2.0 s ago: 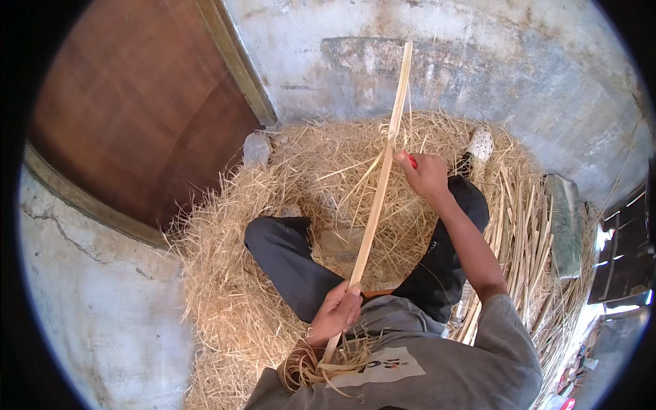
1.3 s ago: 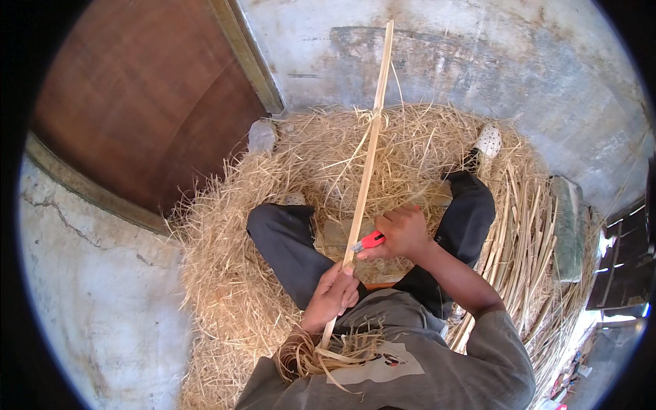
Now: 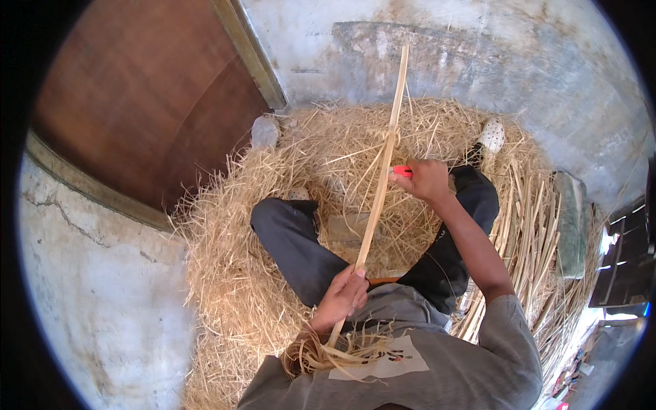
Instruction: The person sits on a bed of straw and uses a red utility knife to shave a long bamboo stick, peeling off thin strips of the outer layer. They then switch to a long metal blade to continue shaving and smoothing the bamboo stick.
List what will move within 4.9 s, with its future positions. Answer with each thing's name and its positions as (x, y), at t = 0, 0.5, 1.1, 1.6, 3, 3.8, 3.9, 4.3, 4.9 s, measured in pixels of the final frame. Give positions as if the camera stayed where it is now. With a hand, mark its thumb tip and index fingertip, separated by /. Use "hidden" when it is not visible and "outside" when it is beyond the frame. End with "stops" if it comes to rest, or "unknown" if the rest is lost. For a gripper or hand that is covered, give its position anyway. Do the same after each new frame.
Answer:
long bamboo stick: (380, 195) (385, 193) (378, 183) (385, 198) (369, 177) (385, 193) (384, 187) (376, 185) (383, 195)
red utility knife: (403, 171) (410, 166) (385, 227) (411, 157) (379, 217) (392, 217) (382, 244) (380, 244) (404, 168)
left hand: (360, 269)/(366, 278) (363, 266)/(368, 278) (365, 256)/(371, 264) (369, 265)/(369, 278) (358, 266)/(359, 268) (376, 277)/(367, 281) (376, 277)/(372, 275) (369, 280)/(373, 260) (373, 292)/(364, 288)
right hand: (389, 178)/(411, 174) (410, 150)/(415, 183) (371, 241)/(400, 225) (411, 142)/(417, 172) (365, 233)/(393, 213) (379, 221)/(398, 222) (369, 256)/(395, 246) (365, 262)/(396, 242) (388, 177)/(413, 173)

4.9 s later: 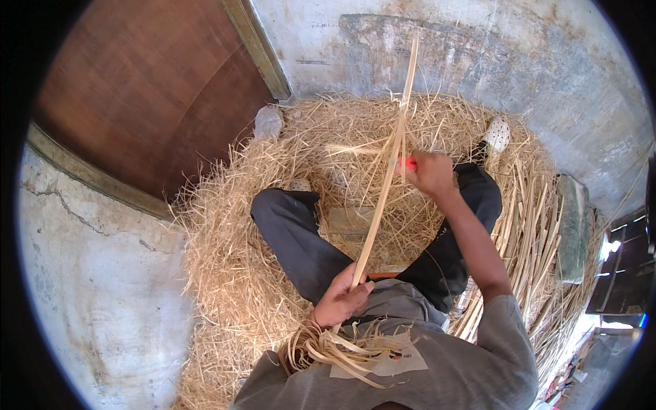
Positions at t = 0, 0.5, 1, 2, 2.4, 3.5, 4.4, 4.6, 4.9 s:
long bamboo stick: (385, 190) (386, 189) (388, 177) (369, 170) (381, 185) (386, 168) (365, 168) (367, 173) (367, 174)
red utility knife: (408, 163) (415, 153) (396, 211) (380, 205) (409, 136) (418, 160) (371, 233) (374, 225) (376, 211)
left hand: (372, 287)/(362, 283) (368, 281)/(364, 277) (371, 263)/(367, 255) (358, 260)/(361, 264) (364, 272)/(368, 274) (363, 268)/(366, 264) (355, 259)/(358, 255) stops
right hand: (392, 171)/(417, 168) (419, 132)/(420, 165) (376, 209)/(378, 221) (366, 219)/(394, 199) (396, 138)/(413, 136) (400, 152)/(403, 149) (358, 247)/(382, 233) (359, 243)/(387, 227) (364, 225)/(391, 209)

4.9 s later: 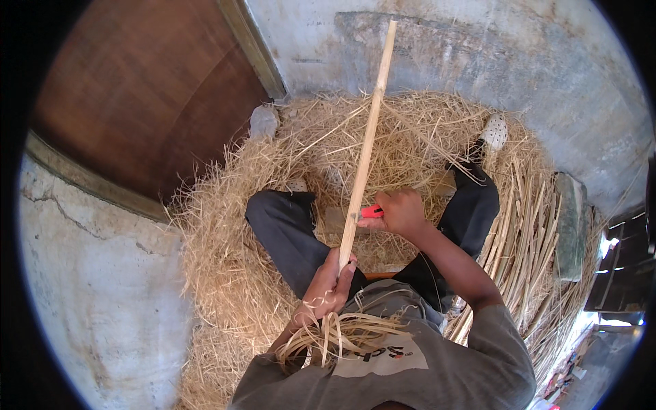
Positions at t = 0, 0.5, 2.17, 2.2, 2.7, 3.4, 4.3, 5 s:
long bamboo stick: (362, 175) (369, 186) (364, 188) (364, 191) (374, 196) (367, 180) (382, 185) (376, 173)
red utility knife: (371, 212) (395, 140) (385, 178) (385, 173) (382, 193) (377, 225) (416, 128) (394, 169)
left hand: (351, 264)/(353, 260) (358, 275)/(357, 269) (352, 270)/(356, 261) (353, 272)/(357, 263) (361, 273)/(365, 264) (359, 266)/(357, 266) (368, 282)/(363, 280) (366, 274)/(368, 262)
right hand: (359, 227)/(386, 210) (386, 137)/(396, 142) (366, 191)/(391, 184) (370, 183)/(394, 177) (396, 131)/(398, 137) (361, 240)/(388, 226) (405, 125)/(418, 133) (370, 172)/(370, 180)

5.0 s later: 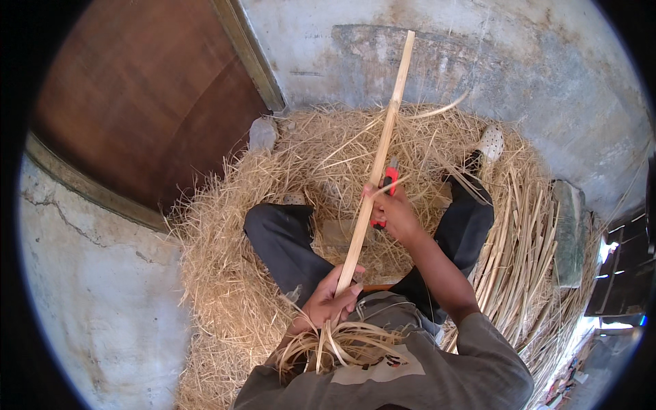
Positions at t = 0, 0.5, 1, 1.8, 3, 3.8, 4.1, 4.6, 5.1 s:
long bamboo stick: (372, 187) (354, 188) (368, 194) (357, 198) (365, 198) (376, 220) (364, 204) (365, 186) (357, 194)
red utility knife: (390, 182) (372, 250) (376, 231) (376, 189) (374, 228) (413, 147) (402, 172) (376, 226) (373, 200)
left hand: (361, 286)/(363, 274) (352, 281)/(358, 274) (359, 290)/(363, 284) (356, 292)/(357, 281) (355, 287)/(361, 272) (361, 306)/(365, 292) (348, 291)/(354, 279) (354, 285)/(363, 271) (354, 290)/(361, 274)
right hand: (367, 186)/(366, 194) (358, 263)/(386, 248) (357, 254)/(384, 242) (362, 194)/(388, 191) (358, 246)/(386, 235) (398, 138)/(409, 149) (390, 136)/(399, 159) (358, 239)/(385, 228) (358, 211)/(383, 202)

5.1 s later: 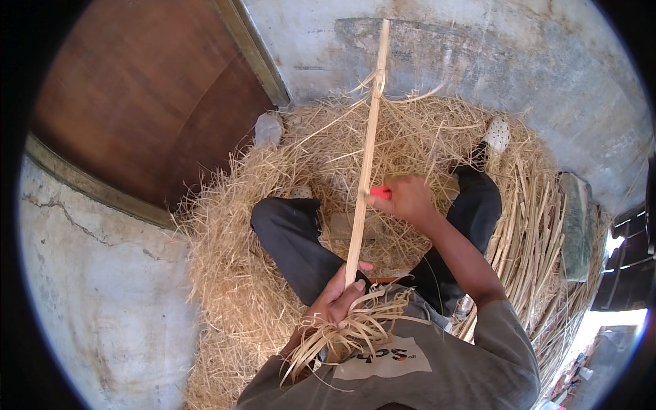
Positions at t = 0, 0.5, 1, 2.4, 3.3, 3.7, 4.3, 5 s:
long bamboo stick: (364, 187) (361, 189) (368, 191) (388, 205) (372, 197) (373, 202) (373, 179) (381, 107)
red utility knife: (380, 193) (385, 140) hidden hidden (378, 234) (396, 166) (409, 160) (406, 122)
left hand: (362, 283)/(369, 267) (360, 289)/(366, 272) (363, 283)/(367, 268) (373, 296)/(379, 282) (362, 286)/(363, 258) (362, 292)/(363, 263) (363, 266)/(367, 243) (343, 181)/(335, 157)
right hand: (365, 204)/(390, 194) (370, 143)/(395, 147) (387, 113)/(395, 125) (408, 138)/(419, 157) (367, 237)/(391, 228) (381, 168)/(400, 172) (391, 154)/(405, 168) (381, 127)/(391, 133)

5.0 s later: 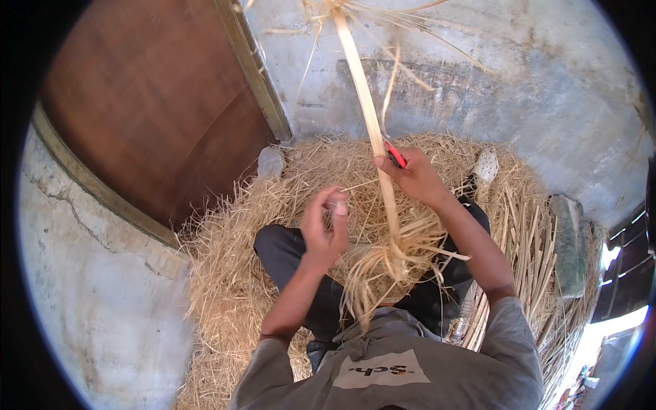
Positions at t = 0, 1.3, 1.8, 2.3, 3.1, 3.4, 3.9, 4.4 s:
long bamboo stick: (376, 143) (348, 212) (366, 209) (403, 225) (379, 229) (374, 230) (371, 228) (369, 224)
red utility knife: (397, 157) (438, 190) (449, 183) (432, 172) (384, 258) (384, 255) (379, 251) (377, 248)
left hand: (343, 206)/(336, 185) (293, 230)/(297, 208) (288, 247)/(295, 235) (356, 285)/(354, 287) (370, 294)/(355, 278) (361, 293)/(343, 276) (356, 295)/(353, 281) (360, 289)/(351, 272)
right hand: (376, 161)/(384, 167) (449, 193)/(437, 187) (461, 180)/(455, 176) (441, 170)/(445, 168) (372, 270)/(394, 260) (375, 262)/(397, 256) (370, 261)/(392, 250) (368, 259)/(390, 243)

